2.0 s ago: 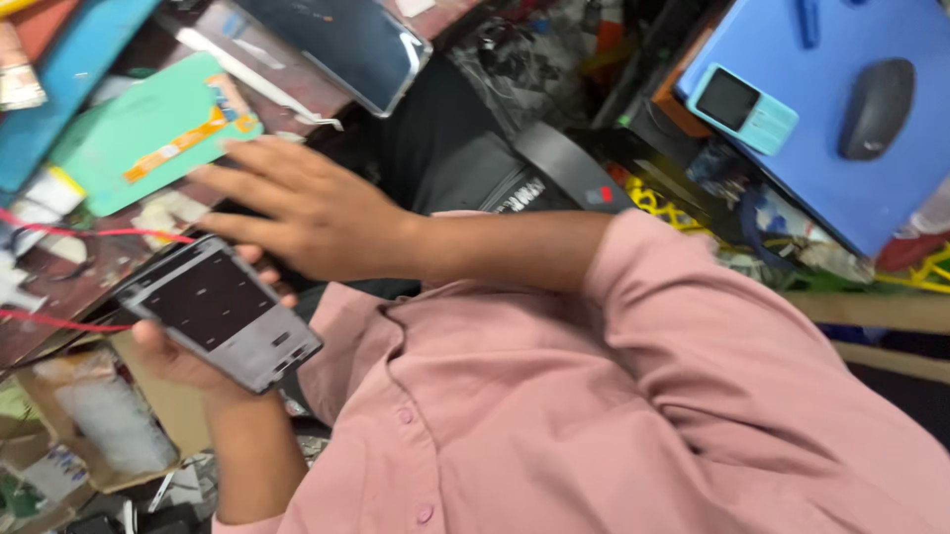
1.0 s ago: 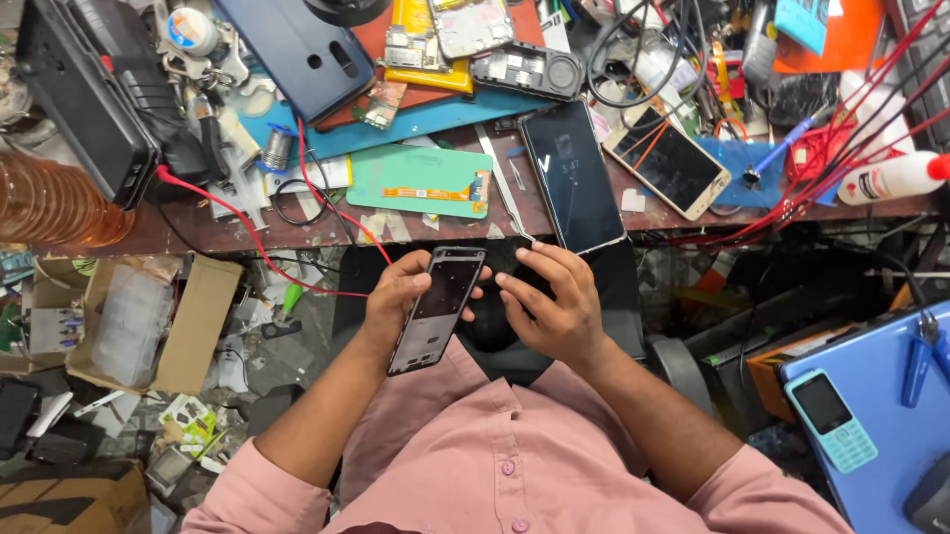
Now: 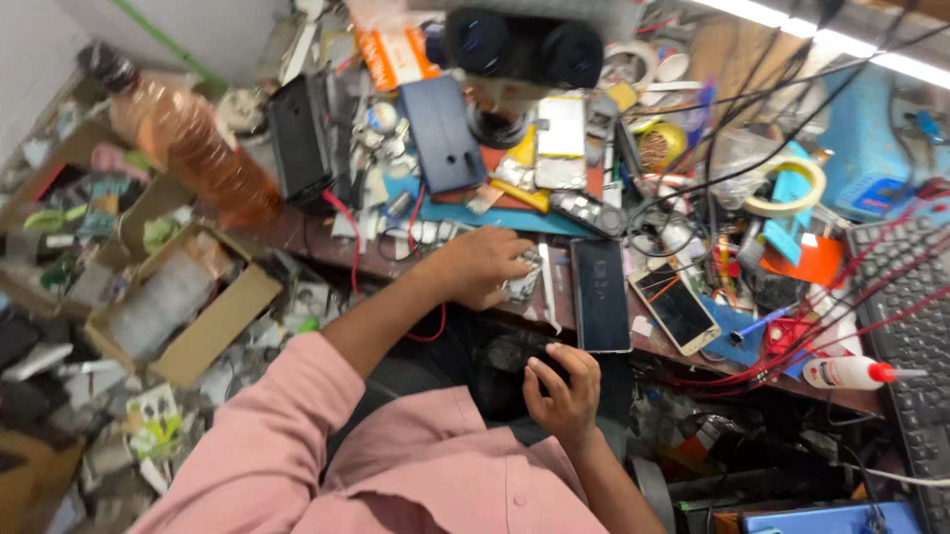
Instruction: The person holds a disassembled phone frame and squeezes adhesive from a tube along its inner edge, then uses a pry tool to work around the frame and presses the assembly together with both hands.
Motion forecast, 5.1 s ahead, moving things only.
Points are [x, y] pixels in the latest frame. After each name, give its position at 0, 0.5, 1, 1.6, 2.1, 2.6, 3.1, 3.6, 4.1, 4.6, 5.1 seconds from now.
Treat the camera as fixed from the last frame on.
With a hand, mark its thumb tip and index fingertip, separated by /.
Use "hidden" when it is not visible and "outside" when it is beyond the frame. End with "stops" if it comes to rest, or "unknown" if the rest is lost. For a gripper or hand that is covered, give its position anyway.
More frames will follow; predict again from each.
left hand: [504, 302]/[526, 275] [527, 300]/[543, 261] [538, 305]/[538, 242] [523, 312]/[515, 250] [495, 320]/[473, 273] [486, 330]/[459, 282] [483, 331]/[452, 284] [481, 333]/[453, 285] [486, 331]/[458, 288] [492, 330]/[463, 290] [500, 328]/[474, 279]
right hand: [530, 363]/[534, 359] [517, 374]/[518, 370] [504, 383]/[499, 376] [594, 319]/[602, 308] [598, 389]/[611, 342] [566, 393]/[586, 351] [560, 385]/[582, 346] [564, 379]/[580, 347] [569, 377]/[587, 348] [578, 373]/[594, 345] [576, 367]/[593, 338]

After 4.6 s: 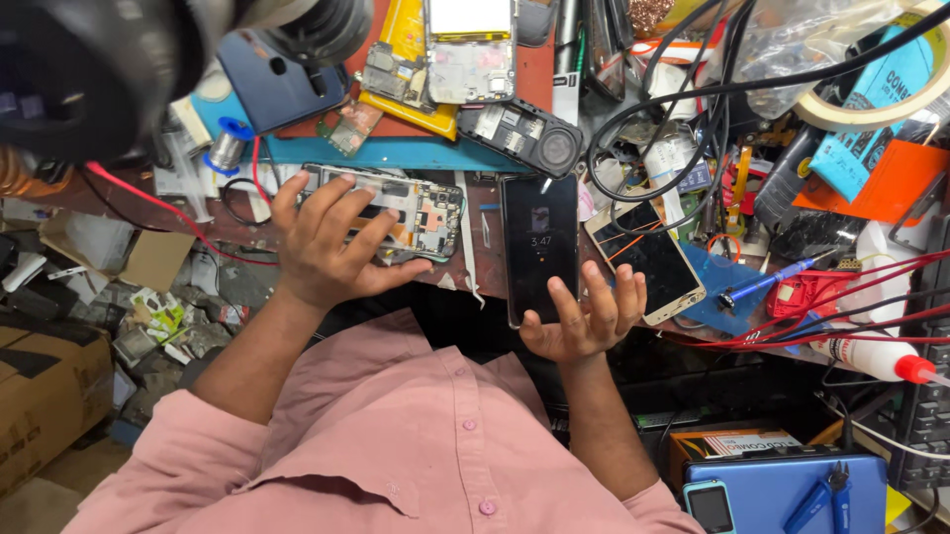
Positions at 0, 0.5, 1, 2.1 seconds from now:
left hand: [430, 263]/[384, 219] [439, 258]/[399, 201] [449, 234]/[410, 186] [430, 264]/[391, 188]
right hand: [531, 310]/[553, 276] [530, 303]/[553, 267] [527, 291]/[565, 260] [509, 280]/[547, 251]

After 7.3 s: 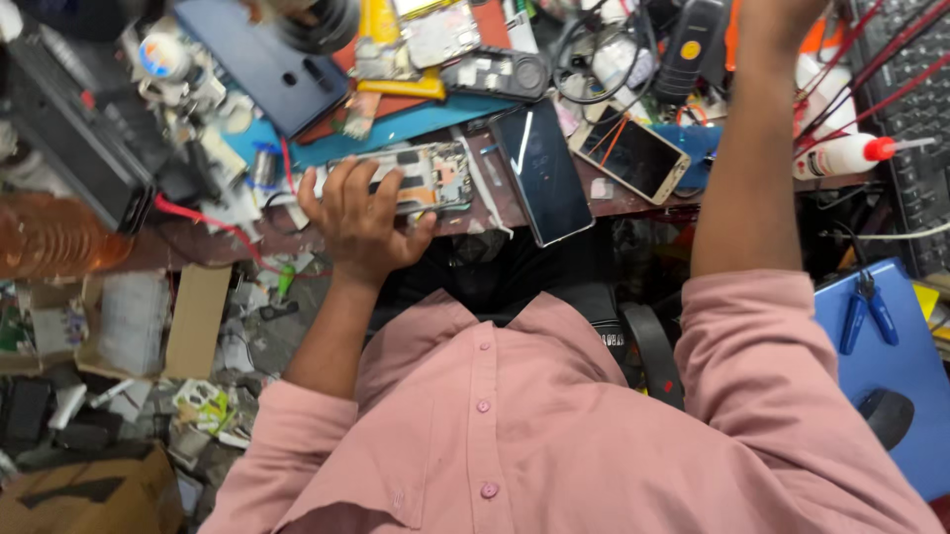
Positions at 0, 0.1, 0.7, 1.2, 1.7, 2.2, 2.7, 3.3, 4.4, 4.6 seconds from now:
disassembled phone frame: [404, 182] [404, 182] [404, 182] [404, 182] [404, 182] [404, 182] [409, 179] [393, 188] [343, 287] [386, 277]
white and green adhesive tube: hidden hidden [495, 322] [520, 319] [543, 315] [565, 312] [560, 293] [581, 298] [627, 327] [595, 312]
left hand: [439, 203]/[397, 164] [429, 195]/[400, 161] [493, 341]/[505, 309] [497, 350]/[485, 345] [444, 283]/[436, 280] [491, 86]/[487, 55] [428, 211]/[431, 136] [403, 199]/[395, 130] [310, 323]/[391, 251] [348, 306]/[430, 271]

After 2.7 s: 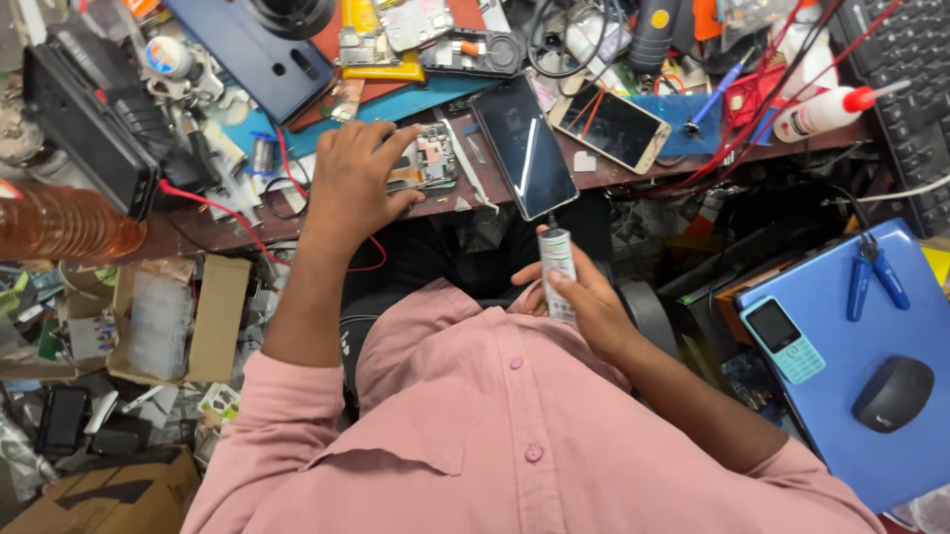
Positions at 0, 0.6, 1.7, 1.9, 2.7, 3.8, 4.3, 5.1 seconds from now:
disassembled phone frame: [395, 160] [370, 157] [332, 258] [376, 253] [435, 228] [434, 347] [356, 362] [337, 402]
white and green adhesive tube: [558, 276] [579, 280] [621, 301] [587, 286] [637, 228] [604, 285] [594, 202] [578, 312]
left hand: [424, 201]/[422, 126] [395, 184]/[381, 114] [306, 300]/[386, 236] [343, 285]/[425, 254] [437, 234]/[439, 206] [387, 300]/[489, 281] [356, 308]/[411, 266] [365, 393]/[409, 332]
right hand: [555, 273]/[545, 229] [578, 277]/[601, 237] [613, 309]/[605, 282] [573, 295]/[567, 276] [631, 240]/[623, 229] [656, 279]/[605, 251] [630, 198]/[591, 175] [613, 307]/[572, 291]

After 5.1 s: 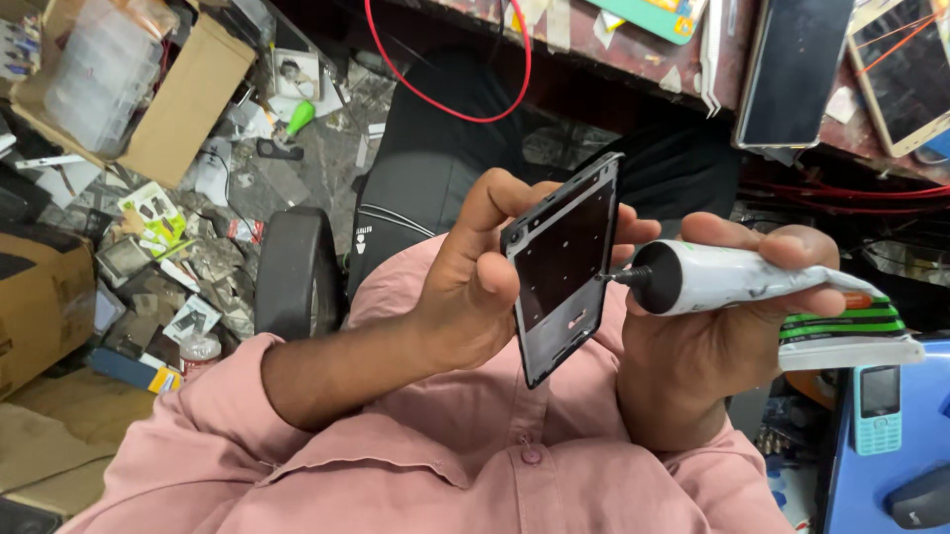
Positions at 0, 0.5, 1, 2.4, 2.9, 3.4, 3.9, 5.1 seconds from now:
disassembled phone frame: [564, 270] [571, 270] [580, 283] [587, 288] [578, 280] [575, 276] [570, 274] [564, 275]
white and green adhesive tube: [757, 286] [776, 263] [731, 377] [711, 410] [667, 383] [678, 400] [676, 388] [688, 399]
left hand: [488, 275]/[554, 218] [503, 294]/[565, 225] [488, 308]/[570, 244] [496, 334]/[567, 264] [493, 332]/[566, 250] [488, 331]/[570, 240] [478, 334]/[571, 238] [476, 346]/[552, 236]
right hand: [820, 300]/[765, 258] [830, 263]/[781, 246] [829, 445]/[743, 336] [784, 429]/[729, 342] [751, 472]/[737, 391] [747, 498]/[748, 448] [746, 489]/[750, 428] [766, 453]/[748, 394]

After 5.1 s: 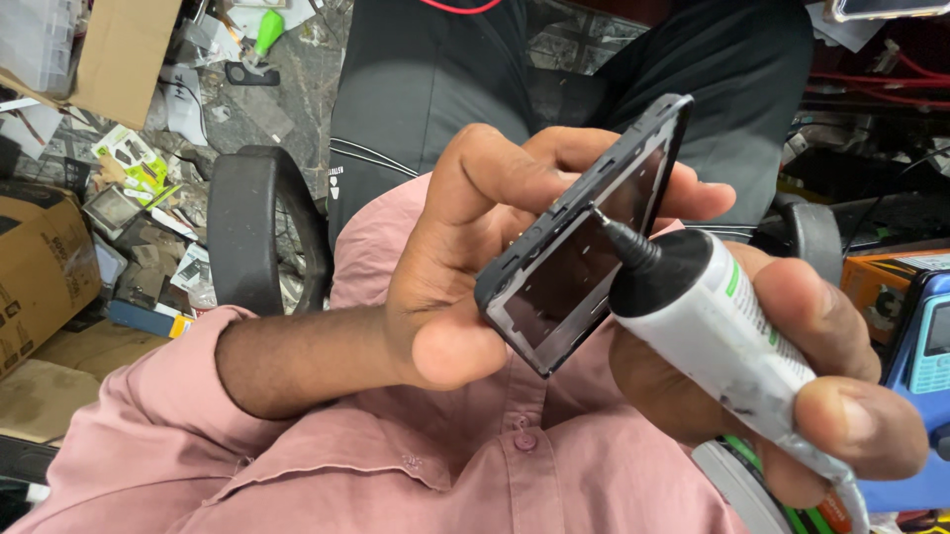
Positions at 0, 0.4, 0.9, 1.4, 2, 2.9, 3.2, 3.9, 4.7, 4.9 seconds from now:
disassembled phone frame: [580, 240] [578, 240] [571, 237] [570, 238] [566, 239] [579, 231] [563, 221] [498, 127] [605, 127] [609, 77]
white and green adhesive tube: [724, 350] [745, 338] [753, 326] [766, 303] [768, 291] [774, 280] [784, 276] [638, 125] outside outside
left hand: [457, 353]/[564, 180] [453, 357]/[557, 190] [461, 354]/[550, 190] [427, 359]/[551, 173] [429, 363]/[534, 179] [446, 360]/[562, 170] [422, 315]/[572, 148] [331, 182]/[451, 57] [502, 153]/[502, 111] [527, 135]/[506, 107]
right hand: [814, 410]/[799, 346] [829, 451]/[830, 383] [796, 421]/[826, 417] [827, 379]/[871, 345] [843, 404]/[891, 342] [833, 354]/[843, 308] [905, 335]/[864, 193] [685, 134]/[692, 59] outside outside

